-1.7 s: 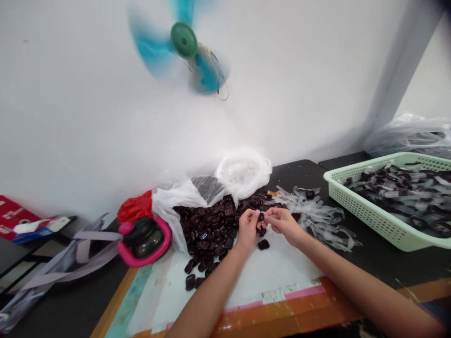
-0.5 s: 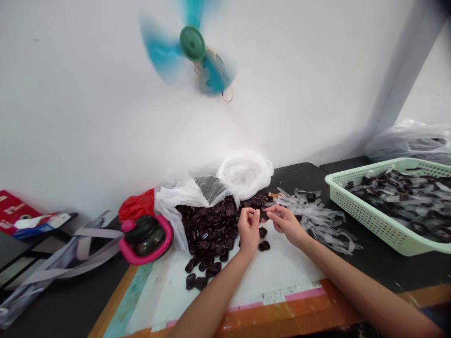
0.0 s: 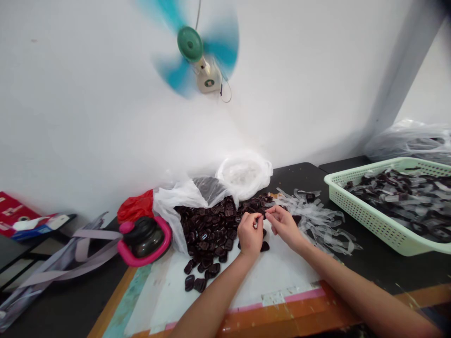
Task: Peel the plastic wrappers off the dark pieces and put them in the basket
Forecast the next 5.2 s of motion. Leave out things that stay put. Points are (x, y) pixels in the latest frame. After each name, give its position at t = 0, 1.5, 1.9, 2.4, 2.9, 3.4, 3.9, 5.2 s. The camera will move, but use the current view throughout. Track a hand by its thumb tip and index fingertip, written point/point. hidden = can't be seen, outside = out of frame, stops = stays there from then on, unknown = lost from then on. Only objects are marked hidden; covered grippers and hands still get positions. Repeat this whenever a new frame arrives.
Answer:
translucent plastic strip: hidden (264, 226) (263, 213) (263, 212) (264, 215) stops
left hand: (261, 217)/(263, 217) (254, 212)/(254, 210) (256, 213)/(255, 211) (257, 214)/(256, 212) (257, 212)/(259, 212) (260, 213)/(262, 215) stops
right hand: (266, 214)/(268, 216) (265, 232)/(264, 225) (268, 220)/(265, 220) (266, 216)/(267, 219) (266, 215)/(267, 218) (265, 214)/(266, 219) (263, 219)/(264, 221) (264, 221)/(265, 223)

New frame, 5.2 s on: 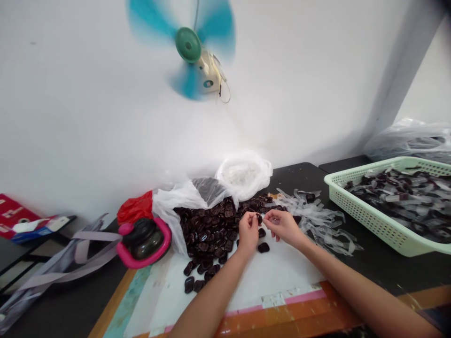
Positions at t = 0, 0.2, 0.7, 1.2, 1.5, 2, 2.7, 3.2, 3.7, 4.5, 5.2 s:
right hand: (264, 222)/(265, 224) (263, 222)/(265, 225) (265, 218)/(267, 221) (265, 218)/(268, 222) (267, 220)/(268, 223) (266, 220)/(268, 223) (269, 216)/(270, 217) (269, 215)/(269, 214) (266, 220)/(265, 220) (266, 218)/(264, 218) (268, 217)/(269, 219)

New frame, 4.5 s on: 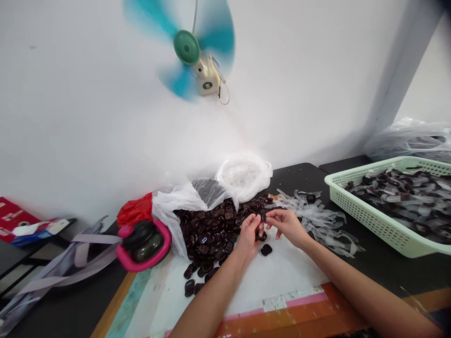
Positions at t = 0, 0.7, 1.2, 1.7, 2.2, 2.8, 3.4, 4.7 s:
left hand: (261, 215)/(260, 224) (264, 217)/(263, 219) (265, 219)/(265, 217) (265, 219)/(266, 218) (267, 220)/(267, 219) (269, 223)/(271, 219) (268, 220)/(269, 219) (264, 220)/(264, 227)

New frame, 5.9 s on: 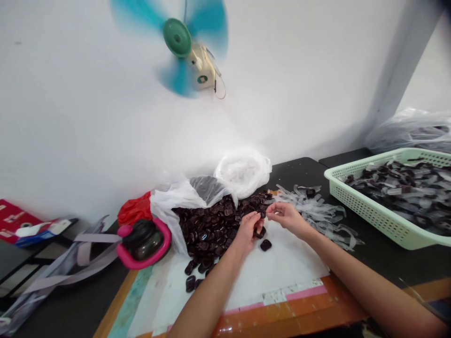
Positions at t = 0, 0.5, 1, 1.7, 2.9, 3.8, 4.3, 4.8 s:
dark plastic piece: (262, 214) (265, 215) (262, 213) (266, 213) (264, 214) (267, 198) (266, 211) (265, 213)
translucent plastic strip: (266, 211) (265, 211) (264, 214) (264, 210) (262, 225) (267, 208) (265, 219) (265, 217)
left hand: (262, 215)/(261, 221) (264, 215)/(263, 224) (263, 217)/(265, 221) (268, 223)/(265, 208) (261, 212)/(269, 215) (265, 216)/(264, 217) (264, 216)/(261, 213) (269, 219)/(265, 213)
right hand: (267, 214)/(268, 215) (268, 211)/(268, 211) (269, 217)/(268, 219) (272, 218)/(271, 219) (268, 213)/(269, 215) (271, 206)/(270, 207) (268, 212)/(273, 219) (269, 213)/(271, 215)

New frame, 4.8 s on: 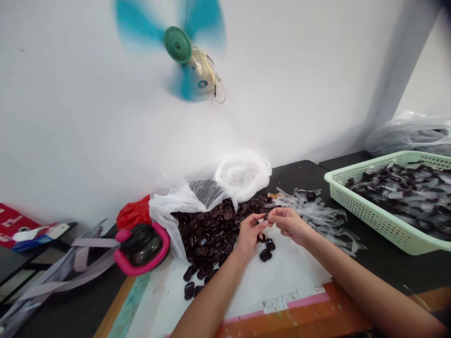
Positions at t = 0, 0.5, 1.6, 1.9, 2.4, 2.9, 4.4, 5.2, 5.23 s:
dark plastic piece: hidden hidden hidden hidden (257, 223) (261, 224) (259, 217) (262, 215) (262, 215)
left hand: (269, 223)/(266, 217) (268, 221)/(264, 216) (262, 216)/(265, 219) (263, 217)/(264, 220) (257, 213)/(257, 220) (261, 215)/(262, 216) (257, 215)/(257, 216) (261, 218)/(263, 217) (262, 219)/(263, 218)
right hand: (269, 218)/(271, 219) (269, 215)/(270, 219) (268, 212)/(271, 217) (263, 224)/(263, 218) (267, 224)/(270, 224) (328, 176)/(357, 169) (270, 211)/(269, 218) (265, 215)/(267, 224) (265, 216)/(267, 224)

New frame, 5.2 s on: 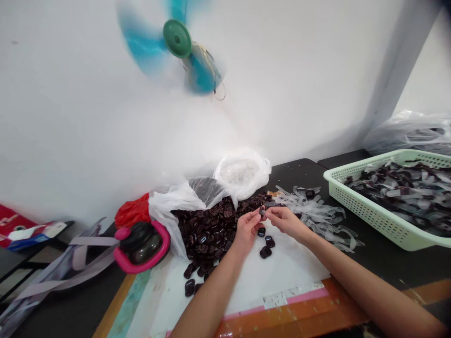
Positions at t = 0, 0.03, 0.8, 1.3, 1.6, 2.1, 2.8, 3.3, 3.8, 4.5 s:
right hand: (265, 213)/(267, 222) (265, 213)/(267, 222) (267, 219)/(270, 225) (268, 216)/(271, 223) (268, 215)/(271, 223) (270, 214)/(272, 221) (270, 215)/(272, 219) (269, 226)/(261, 218) (266, 215)/(268, 218) (264, 217)/(263, 215)

